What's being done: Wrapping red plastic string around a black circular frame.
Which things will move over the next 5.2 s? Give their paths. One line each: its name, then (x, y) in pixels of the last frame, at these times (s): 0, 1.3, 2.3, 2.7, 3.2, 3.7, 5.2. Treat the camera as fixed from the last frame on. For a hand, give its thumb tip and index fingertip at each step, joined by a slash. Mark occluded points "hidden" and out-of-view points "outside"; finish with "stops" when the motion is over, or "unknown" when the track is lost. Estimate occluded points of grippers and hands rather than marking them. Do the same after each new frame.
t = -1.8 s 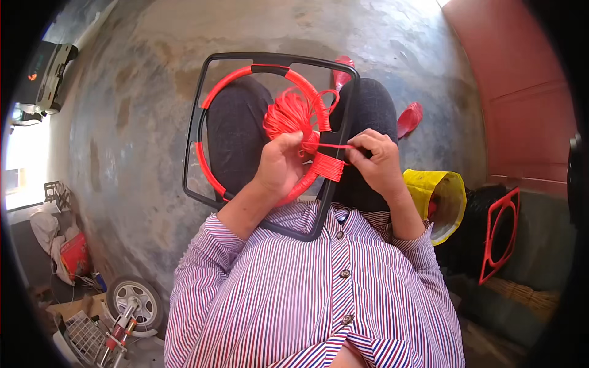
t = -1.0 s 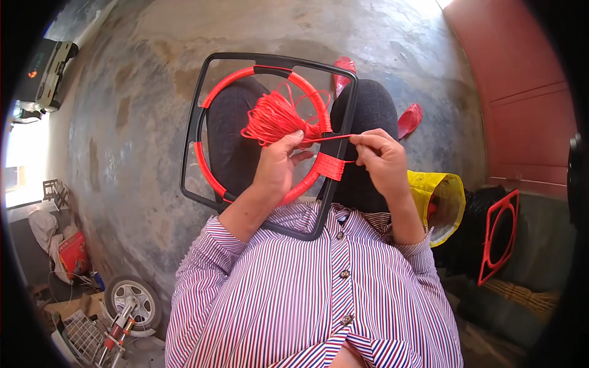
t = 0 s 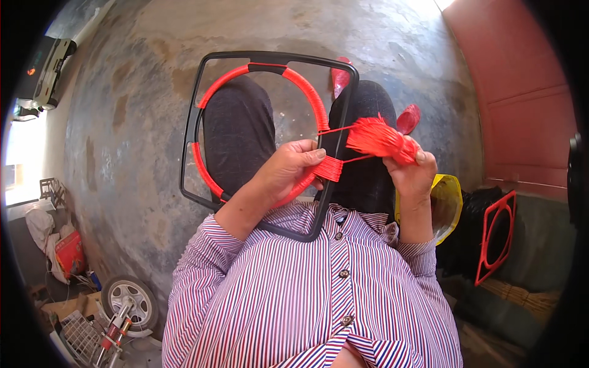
bundle of red plastic string: (381, 141) (365, 178) (456, 178) (472, 172) (371, 189) (353, 187) (354, 155)
left hand: (322, 150)/(330, 152) (323, 155)/(329, 152) (319, 145)/(324, 158) (319, 147)/(323, 160) (305, 130)/(331, 142) (301, 128)/(330, 144) (310, 144)/(301, 118)
right hand: (420, 153)/(399, 135) (357, 163)/(360, 157) (486, 163)/(477, 164) (496, 174)/(488, 171) (375, 205)/(370, 173) (343, 169)/(351, 122) (381, 168)/(387, 159)

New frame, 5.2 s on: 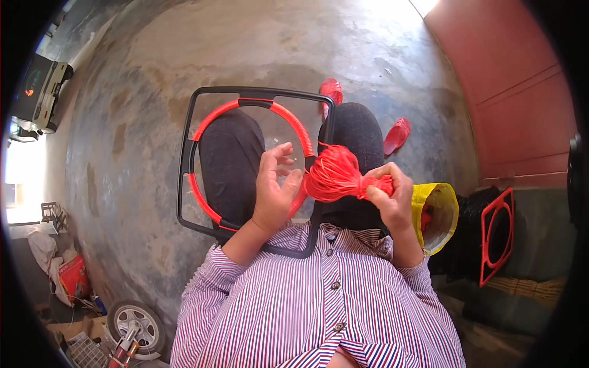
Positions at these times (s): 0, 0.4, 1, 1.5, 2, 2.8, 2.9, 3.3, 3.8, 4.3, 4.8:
bundle of red plastic string: (342, 177) (352, 172) (368, 180) (450, 187) (367, 206) (368, 201) (368, 201) (367, 204) (366, 210) (385, 204) (403, 145)
left hand: (299, 170)/(290, 146) (300, 162)/(314, 156) (297, 164)/(318, 161) (298, 160)/(320, 161) (292, 161)/(316, 164) (301, 177)/(322, 171) (301, 177)/(322, 171) (301, 176)/(319, 176) (306, 178)/(307, 181) (304, 175)/(308, 176) (298, 164)/(312, 157)
right hand: (369, 186)/(374, 177) (388, 168)/(384, 150) (391, 168)/(388, 160) (477, 169)/(470, 167) (351, 198)/(351, 190) (388, 175)/(384, 181) (388, 176)/(384, 181) (384, 182)/(381, 186) (376, 189)/(377, 193) (405, 169)/(395, 174) (397, 132)/(403, 114)

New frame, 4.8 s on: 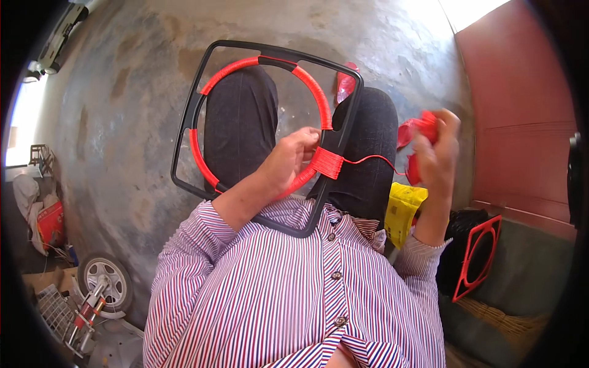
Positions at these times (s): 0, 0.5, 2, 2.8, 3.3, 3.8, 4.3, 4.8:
bundle of red plastic string: (421, 144) (332, 116) (370, 183) (375, 171) (373, 176) (366, 182) (451, 197) (403, 198)
left hand: (310, 136)/(324, 133) (303, 140)/(312, 125) (319, 144)/(330, 139) (325, 152)/(330, 150) (320, 150)/(326, 147) (316, 151)/(324, 151) (327, 145)/(333, 156) (326, 139)/(336, 150)
right hand: (418, 130)/(428, 115) (355, 137)/(367, 119) (365, 178)/(366, 157) (389, 151)/(382, 138) (366, 163)/(365, 152) (362, 171)/(361, 158) (470, 185)/(468, 177) (419, 207)/(412, 179)

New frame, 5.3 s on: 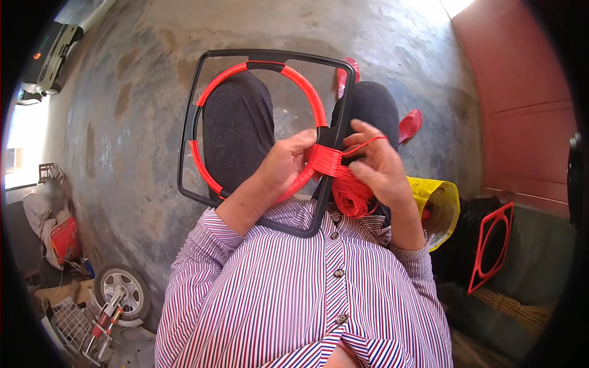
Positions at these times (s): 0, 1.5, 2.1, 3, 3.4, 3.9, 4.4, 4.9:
bundle of red plastic string: (351, 191) (380, 144) (451, 164) (373, 174) (378, 173) (377, 185) (410, 170) (347, 123)
left hand: (311, 134)/(330, 136) (310, 127)/(325, 122) (310, 127)/(331, 128) (309, 140)/(330, 133) (309, 144)/(329, 139) (308, 146)/(326, 143) (309, 140)/(325, 138) (297, 132)/(300, 110)
right hand: (353, 163)/(357, 125) (413, 149)/(419, 126) (473, 152)/(454, 129) (390, 148)/(383, 126) (395, 151)/(389, 130) (386, 168)/(385, 147) (422, 140)/(421, 133) (302, 141)/(298, 116)

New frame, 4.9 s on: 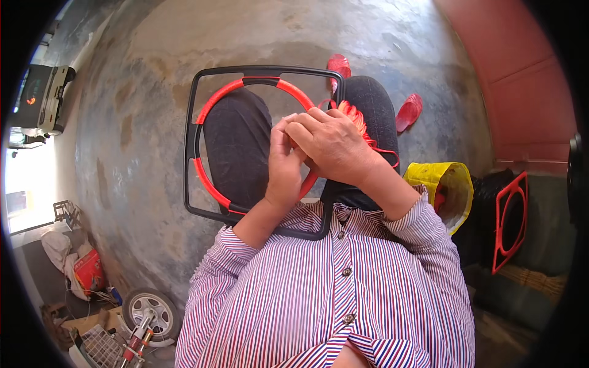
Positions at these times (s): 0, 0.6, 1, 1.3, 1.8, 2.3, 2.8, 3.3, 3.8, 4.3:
bundle of red plastic string: (348, 124) (296, 118) (289, 125) (303, 128) (397, 149) (420, 147) (468, 149) (381, 160) (382, 157) (404, 177)
left hand: (301, 141)/(300, 118) (315, 156)/(319, 132) (308, 136)/(319, 133) (313, 140)/(328, 135) (317, 144)/(328, 136) (317, 143)/(331, 134) (318, 141)/(328, 135) (324, 151)/(328, 141) (324, 150)/(327, 143) (323, 151)/(323, 149)
right hand: (307, 148)/(299, 125) (347, 151)/(349, 144) (346, 158)/(350, 142) (343, 155)/(346, 139) (439, 171)/(418, 151) (466, 143)/(444, 131) (500, 138)/(485, 120) (364, 155)/(368, 141) (367, 154)/(368, 134) (407, 167)/(405, 148)

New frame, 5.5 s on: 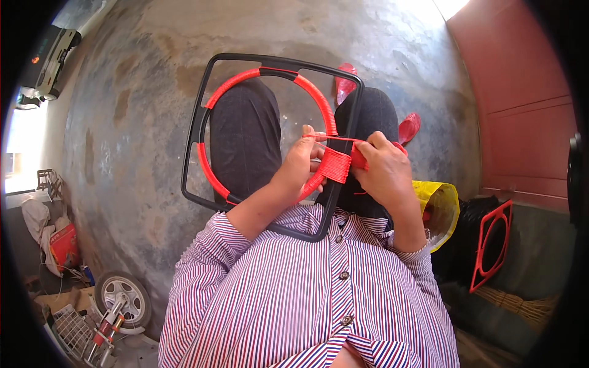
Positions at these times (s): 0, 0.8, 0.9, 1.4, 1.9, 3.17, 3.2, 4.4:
bundle of red plastic string: (370, 155) (320, 135) (319, 134) (320, 132) (392, 132) (374, 180) (377, 177) (377, 164)
left hand: (306, 127)/(329, 141) (302, 132)/(320, 128) (302, 132)/(319, 126) (301, 136)/(313, 128) (316, 137)/(323, 134) (326, 143)/(343, 132) (325, 144)/(343, 133) (316, 150)/(334, 149)
right hand: (361, 169)/(365, 147) (341, 149)/(347, 122) (338, 148)/(344, 121) (335, 148)/(333, 122) (426, 129)/(411, 114) (365, 175)/(362, 161) (368, 175)/(365, 162) (382, 145)/(380, 150)

